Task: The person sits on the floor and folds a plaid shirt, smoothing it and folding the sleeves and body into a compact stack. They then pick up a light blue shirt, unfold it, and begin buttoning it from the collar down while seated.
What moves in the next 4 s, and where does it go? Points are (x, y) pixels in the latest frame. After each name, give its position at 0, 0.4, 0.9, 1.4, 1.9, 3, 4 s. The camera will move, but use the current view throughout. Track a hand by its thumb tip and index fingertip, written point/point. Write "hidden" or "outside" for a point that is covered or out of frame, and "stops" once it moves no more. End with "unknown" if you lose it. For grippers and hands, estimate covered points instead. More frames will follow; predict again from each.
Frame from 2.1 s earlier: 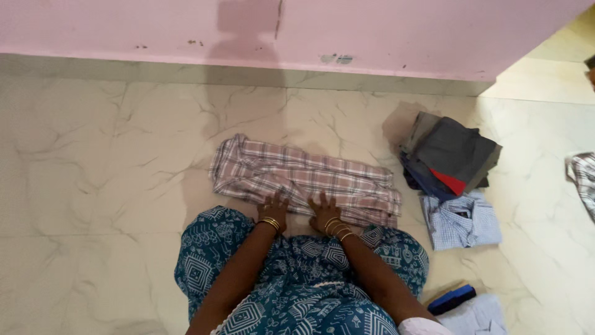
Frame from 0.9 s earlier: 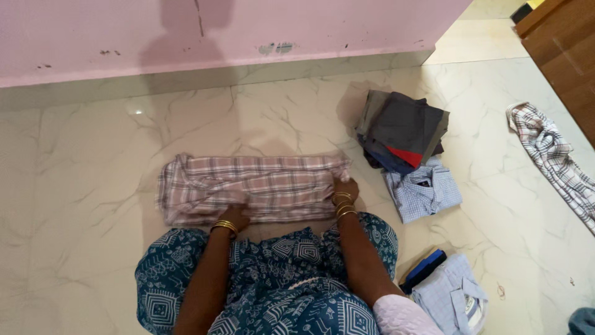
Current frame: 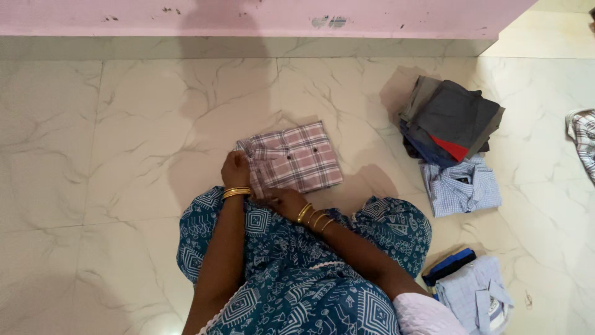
pink plaid shirt: (290, 160) (288, 160) (304, 150) (307, 154) (306, 154) (305, 176) (297, 172)
left hand: (244, 157)/(242, 154) (272, 184)/(267, 165) (255, 169)/(254, 158) (264, 168)/(278, 151) (276, 174)/(279, 165) (280, 170)/(278, 163) (302, 181)/(286, 160)
right hand: (271, 203)/(269, 185) (313, 202)/(305, 181) (349, 184)/(347, 165) (341, 192)/(332, 166) (334, 186)/(323, 169) (334, 174)/(331, 167) (304, 181)/(306, 162)

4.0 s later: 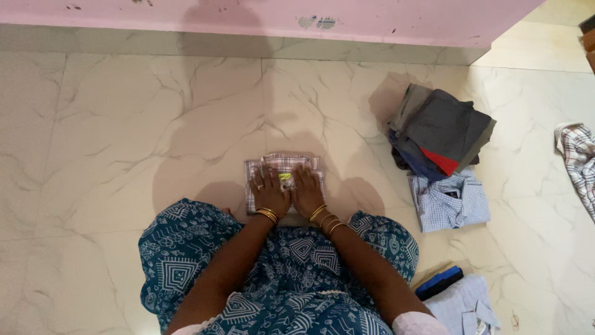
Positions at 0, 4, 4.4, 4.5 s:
left hand: (289, 189)/(273, 167) (283, 170)/(266, 162) stops

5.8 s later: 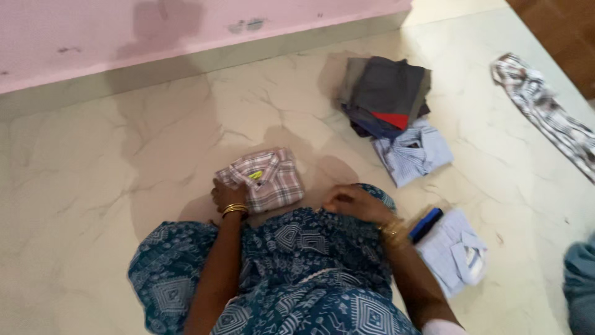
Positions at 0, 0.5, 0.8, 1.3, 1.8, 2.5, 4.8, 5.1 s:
pink plaid shirt: (263, 180) (264, 186) (322, 158) (443, 127) (418, 144) (411, 145) stops
light blue shirt: (452, 251) (452, 251) (452, 251) (452, 251) (452, 251) (453, 242) (240, 166) (233, 166)
left hand: (245, 185)/(213, 180) (251, 193)/(225, 186) (247, 191)/(228, 185) (248, 205)/(230, 187) stops
right hand: (333, 210)/(330, 205) (282, 189)/(287, 182) (339, 162)/(340, 155) (413, 141)/(419, 140) (393, 154)/(397, 147) (422, 221)/(443, 218) (278, 171)/(281, 151) (271, 173)/(281, 164)

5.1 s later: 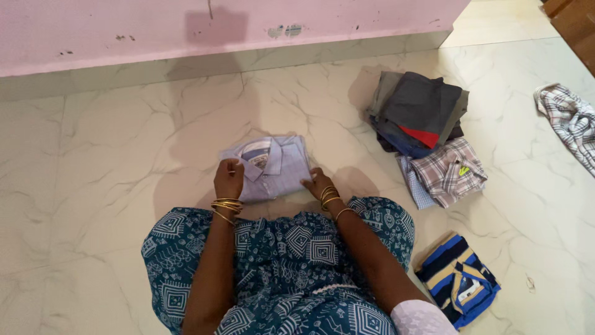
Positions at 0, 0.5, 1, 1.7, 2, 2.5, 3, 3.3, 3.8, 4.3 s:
light blue shirt: (268, 168) (272, 178) (287, 169) (295, 153) (281, 178) (275, 178) (270, 184) (267, 188) stops
left hand: (242, 166)/(236, 163) (247, 190)/(235, 188) (249, 173)/(250, 169) (252, 165)/(262, 167) (260, 161)/(266, 160) (242, 186)/(217, 172) (276, 210)/(278, 190) (282, 223)/(285, 212) (274, 191)/(274, 185) (279, 194)/(276, 185)
right hand: (301, 182)/(311, 174) (298, 187)/(311, 190) (327, 170)/(328, 162) (320, 173)/(319, 160) (319, 190)/(319, 174) (292, 222)/(283, 207) (292, 229)/(291, 223) (294, 191)/(294, 183) (287, 186)/(289, 183) (282, 195)/(282, 190)

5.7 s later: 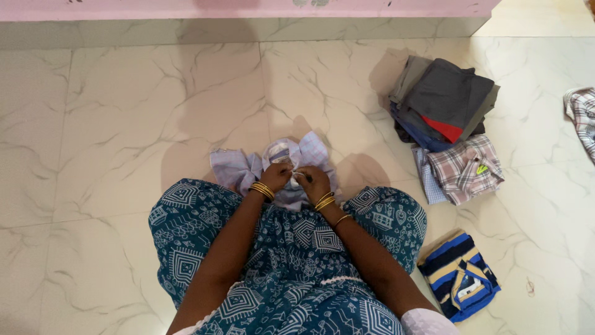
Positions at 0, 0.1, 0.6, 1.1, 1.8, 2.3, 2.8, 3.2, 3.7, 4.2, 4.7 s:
light blue shirt: (282, 172) (282, 172) (281, 171) (281, 166) (278, 163) stops
left hand: (292, 173)/(293, 170) (293, 174)/(293, 172) (293, 171)/(291, 168) (275, 152)/(267, 142) (289, 175)/(290, 165) (295, 173)/(293, 168) (295, 173)/(293, 171) (295, 174)/(290, 172) (295, 171)/(291, 168) (285, 153)/(280, 150) (302, 175)/(297, 170)
right hand: (296, 176)/(298, 172) (297, 175)/(299, 171) (297, 174)/(298, 170) (316, 158)/(325, 149) (303, 174)/(301, 168) (299, 170)/(301, 168) (299, 171)/(301, 170) (301, 176)/(297, 168) (300, 174)/(298, 163) (299, 169)/(306, 171) (306, 163)/(305, 167)

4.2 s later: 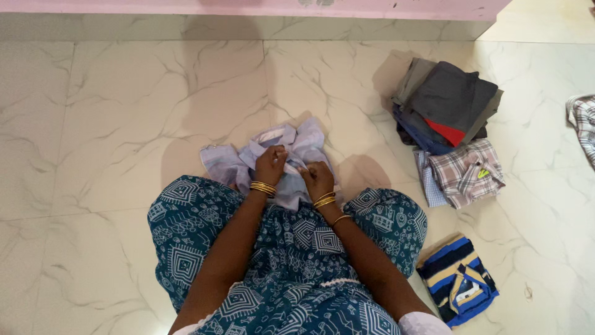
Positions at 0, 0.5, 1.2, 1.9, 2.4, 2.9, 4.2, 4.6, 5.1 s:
left hand: (286, 152)/(282, 150) (303, 175)/(298, 169) (299, 169)/(296, 166) (295, 168)/(293, 165) (256, 147)/(255, 144) (293, 177)/(287, 162) (296, 171)/(297, 165) (296, 170)/(294, 168) (294, 170)/(291, 170)
right hand: (301, 169)/(308, 171) (308, 163)/(306, 166) (306, 167)/(306, 167) (302, 171)/(300, 167) (321, 158)/(323, 156) (297, 184)/(302, 161) (300, 172)/(303, 170) stops

